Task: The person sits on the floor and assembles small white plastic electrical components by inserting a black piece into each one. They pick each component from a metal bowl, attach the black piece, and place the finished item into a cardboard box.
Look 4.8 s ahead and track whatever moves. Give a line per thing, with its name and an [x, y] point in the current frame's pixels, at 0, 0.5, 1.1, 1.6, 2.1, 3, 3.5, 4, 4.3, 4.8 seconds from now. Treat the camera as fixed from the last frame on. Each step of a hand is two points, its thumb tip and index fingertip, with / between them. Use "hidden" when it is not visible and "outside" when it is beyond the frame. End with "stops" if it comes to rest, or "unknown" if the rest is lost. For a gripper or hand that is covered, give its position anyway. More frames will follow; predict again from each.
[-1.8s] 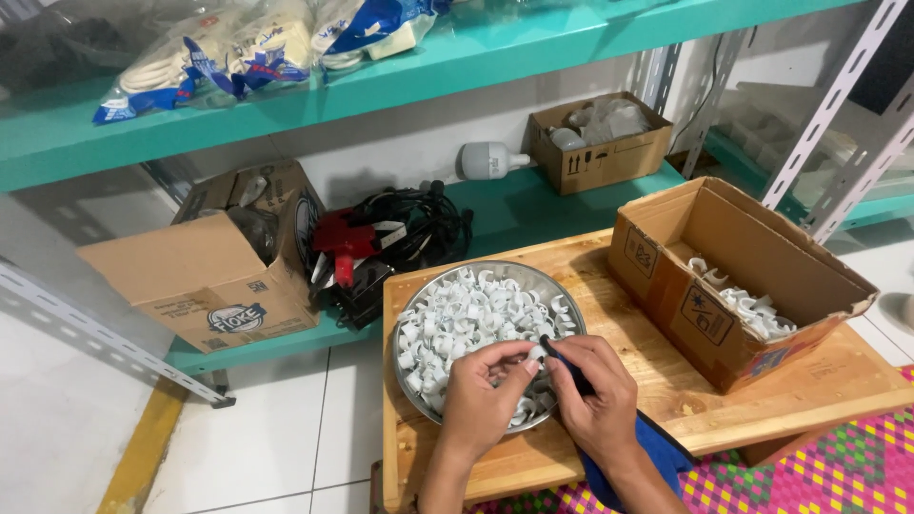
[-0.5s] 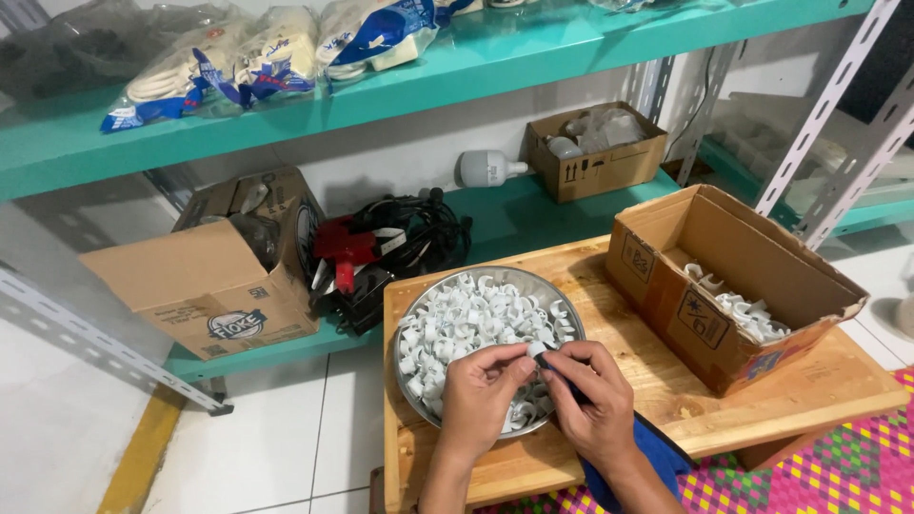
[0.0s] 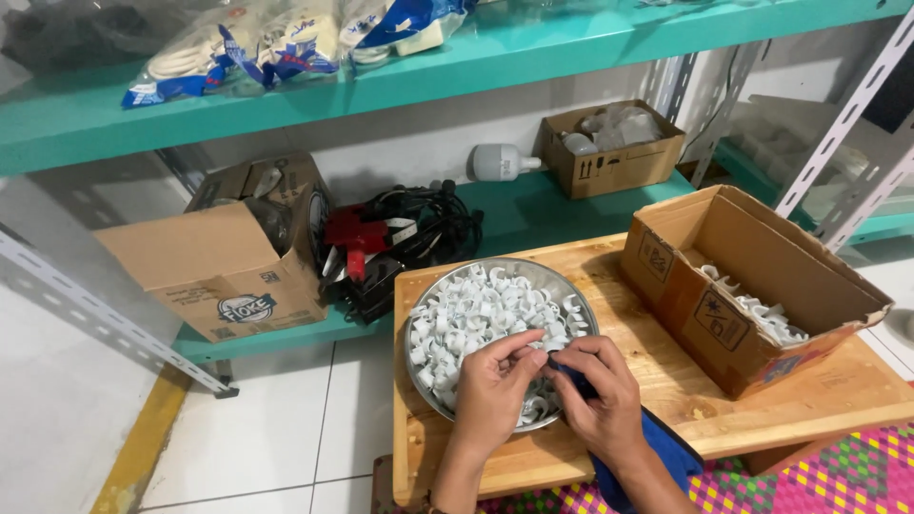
blue cloth with black trim: [657, 440] [662, 443] [663, 441] [666, 443] [659, 436] [663, 438] [655, 433] [665, 447] [613, 465] [733, 424]
small white plastic clip: [547, 350] [546, 352] [553, 353] [553, 352] [546, 344] [537, 347] [545, 351] [535, 337] [569, 344] [749, 309]
left hand: [544, 352]/[546, 330] [538, 348]/[547, 336] [551, 357]/[556, 332] [545, 352]/[553, 329] [541, 351]/[550, 329] [528, 341]/[552, 346] [539, 343]/[551, 350] [535, 343]/[538, 329] [568, 353]/[571, 337] [745, 316]/[746, 302]
right hand: [552, 367]/[555, 356] [553, 369]/[557, 356] [561, 362]/[564, 348] [568, 361]/[565, 346] [558, 360]/[559, 344] [569, 357]/[572, 348] [553, 369]/[549, 357] [577, 353]/[578, 345] [586, 355]/[584, 349] [798, 328]/[799, 325]

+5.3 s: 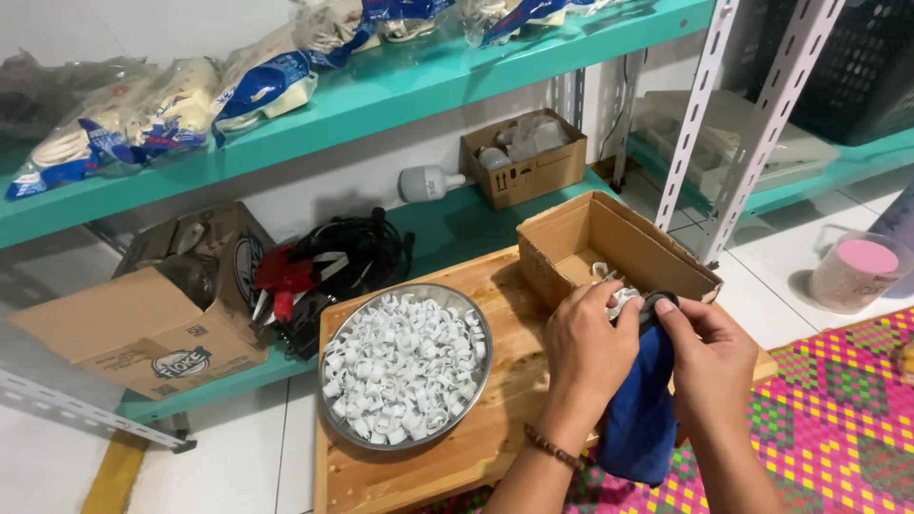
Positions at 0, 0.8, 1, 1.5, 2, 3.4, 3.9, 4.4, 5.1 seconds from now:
blue cloth with black trim: [640, 400] [549, 454] [550, 454] [539, 447] [529, 442] stops
small white plastic clip: hidden hidden hidden [416, 366] [429, 373] [433, 371] [425, 372] [427, 370] [435, 374]
left hand: [634, 299]/[623, 284] [401, 393]/[410, 384] [397, 394]/[412, 404] [419, 371]/[428, 356] [426, 380]/[440, 366] [431, 381]/[438, 354] [425, 379]/[433, 357] [425, 380]/[437, 353] [434, 382]/[442, 358]
right hand: [664, 303]/[663, 301] [462, 399]/[465, 389] [465, 394]/[467, 385] [450, 394]/[451, 383] [444, 394]/[439, 381] [451, 390]/[447, 381] [439, 396]/[439, 381] [440, 393]/[436, 376] [449, 389]/[440, 372]

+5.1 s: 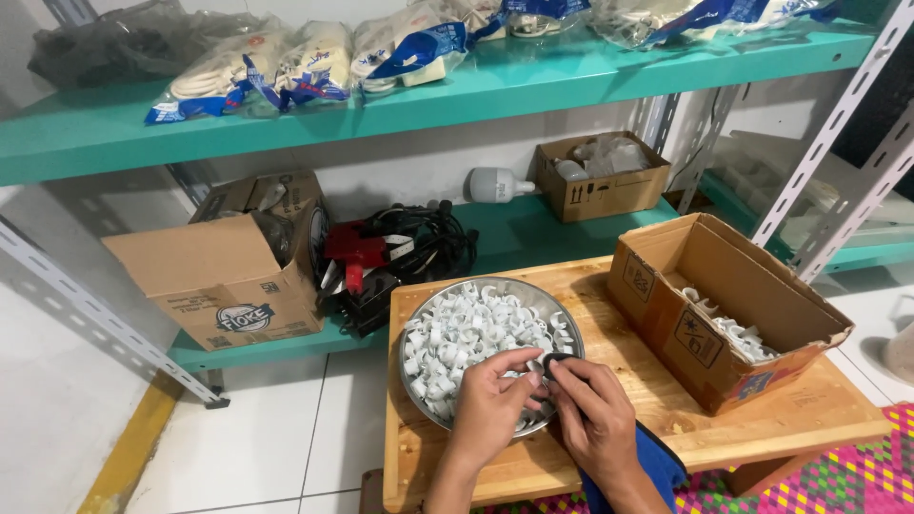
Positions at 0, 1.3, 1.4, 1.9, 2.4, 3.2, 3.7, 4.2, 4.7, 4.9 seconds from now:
left hand: [539, 374]/[545, 352] [531, 364]/[544, 358] [532, 363]/[547, 355] [544, 373]/[548, 355] [546, 374]/[555, 365] [531, 366]/[548, 364] [528, 371]/[542, 369] [535, 381]/[536, 371] stops
right hand: [557, 384]/[551, 365] [559, 383]/[550, 370] [562, 382]/[553, 367] [552, 387]/[552, 366] [553, 391]/[553, 381] [553, 385]/[556, 369] [571, 402]/[543, 389] [560, 393]/[545, 372] [553, 391]/[548, 374] [552, 393]/[551, 381]

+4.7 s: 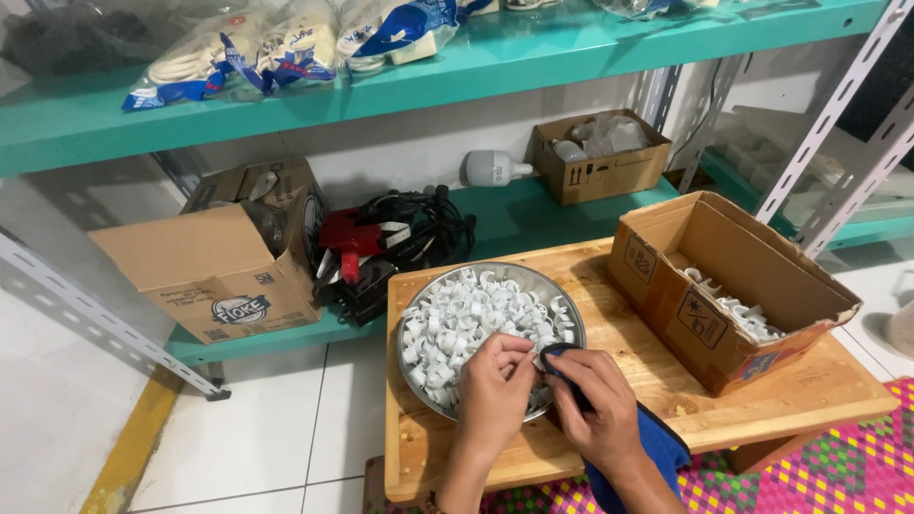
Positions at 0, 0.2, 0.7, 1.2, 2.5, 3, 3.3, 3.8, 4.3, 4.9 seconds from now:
blue cloth with black trim: [650, 434] [651, 435] [652, 438] [648, 434] [657, 444] [654, 441] [652, 436] [652, 437] [609, 466] [760, 401]
small white plastic clip: [533, 354] [532, 357] [538, 351] [540, 354] [551, 361] [546, 354] [546, 358] [548, 359] [572, 349] [754, 291]
left hand: [534, 356]/[535, 349] [533, 353]/[534, 352] [534, 354]/[546, 331] [535, 355]/[551, 340] [557, 370]/[553, 348] [543, 356]/[553, 341] [544, 360]/[550, 339] [549, 365]/[551, 344] [579, 361]/[577, 337] [786, 296]/[748, 277]
right hand: [553, 376]/[548, 359] [553, 378]/[551, 366] [557, 372]/[551, 354] [552, 375]/[545, 360] [567, 368]/[562, 361] [555, 374]/[554, 362] [549, 376]/[551, 356] [554, 374]/[550, 362] [598, 366]/[594, 359] [815, 312]/[815, 306]

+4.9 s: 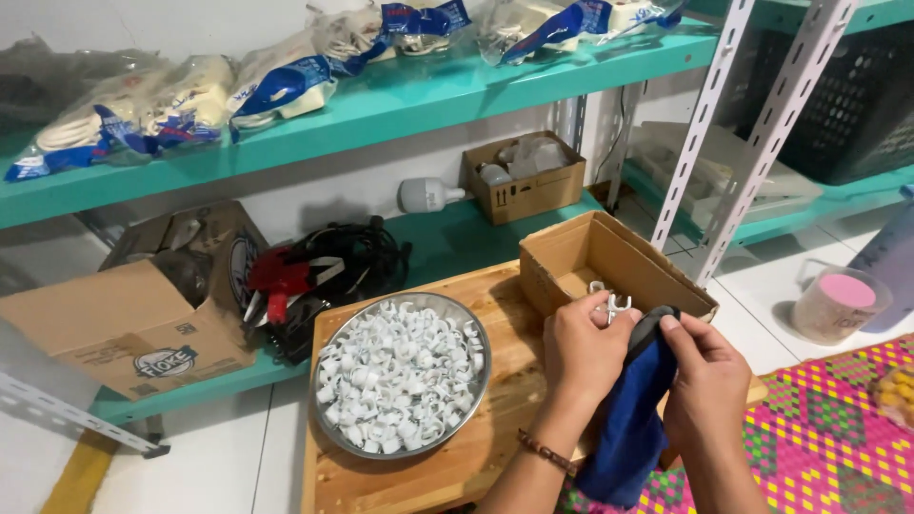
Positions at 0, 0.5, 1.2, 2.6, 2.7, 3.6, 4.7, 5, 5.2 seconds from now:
blue cloth with black trim: [633, 407] [624, 415] [482, 497] [474, 491] [469, 484] stops
left hand: [636, 310]/[613, 294] [612, 337]/[621, 337] [405, 397]/[415, 392] [428, 377]/[436, 358] [435, 382]/[434, 355] [431, 388]/[435, 360] stops
right hand: [669, 321]/[671, 315] [624, 329]/[624, 327] [441, 395]/[446, 385] [445, 386]/[444, 373] [443, 385]/[440, 371] [439, 388]/[438, 378] [448, 382]/[446, 377] stops

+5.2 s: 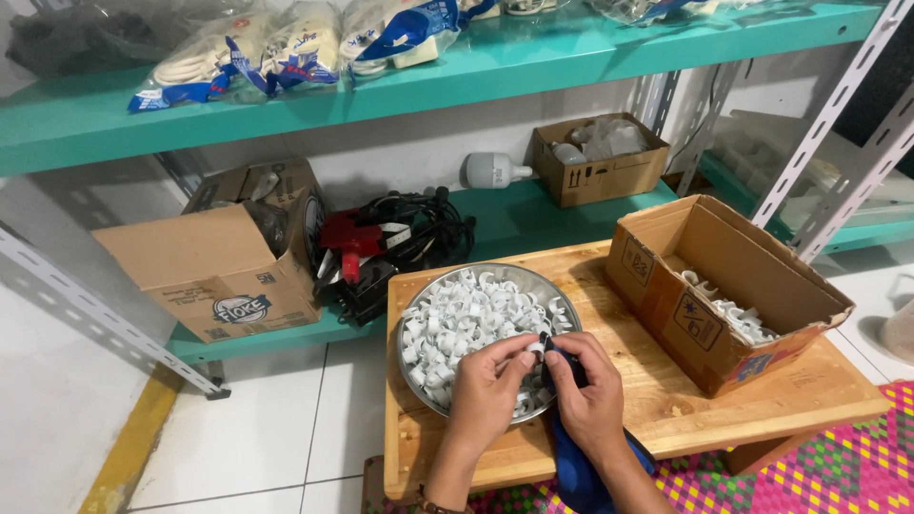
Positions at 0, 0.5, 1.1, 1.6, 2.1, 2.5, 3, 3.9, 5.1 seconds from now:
right hand: [552, 352]/[548, 348] [543, 359]/[543, 351] [543, 363]/[542, 357] [541, 361]/[545, 352] [549, 356]/[550, 352] [546, 355]/[547, 350] [542, 362]/[541, 342] stops

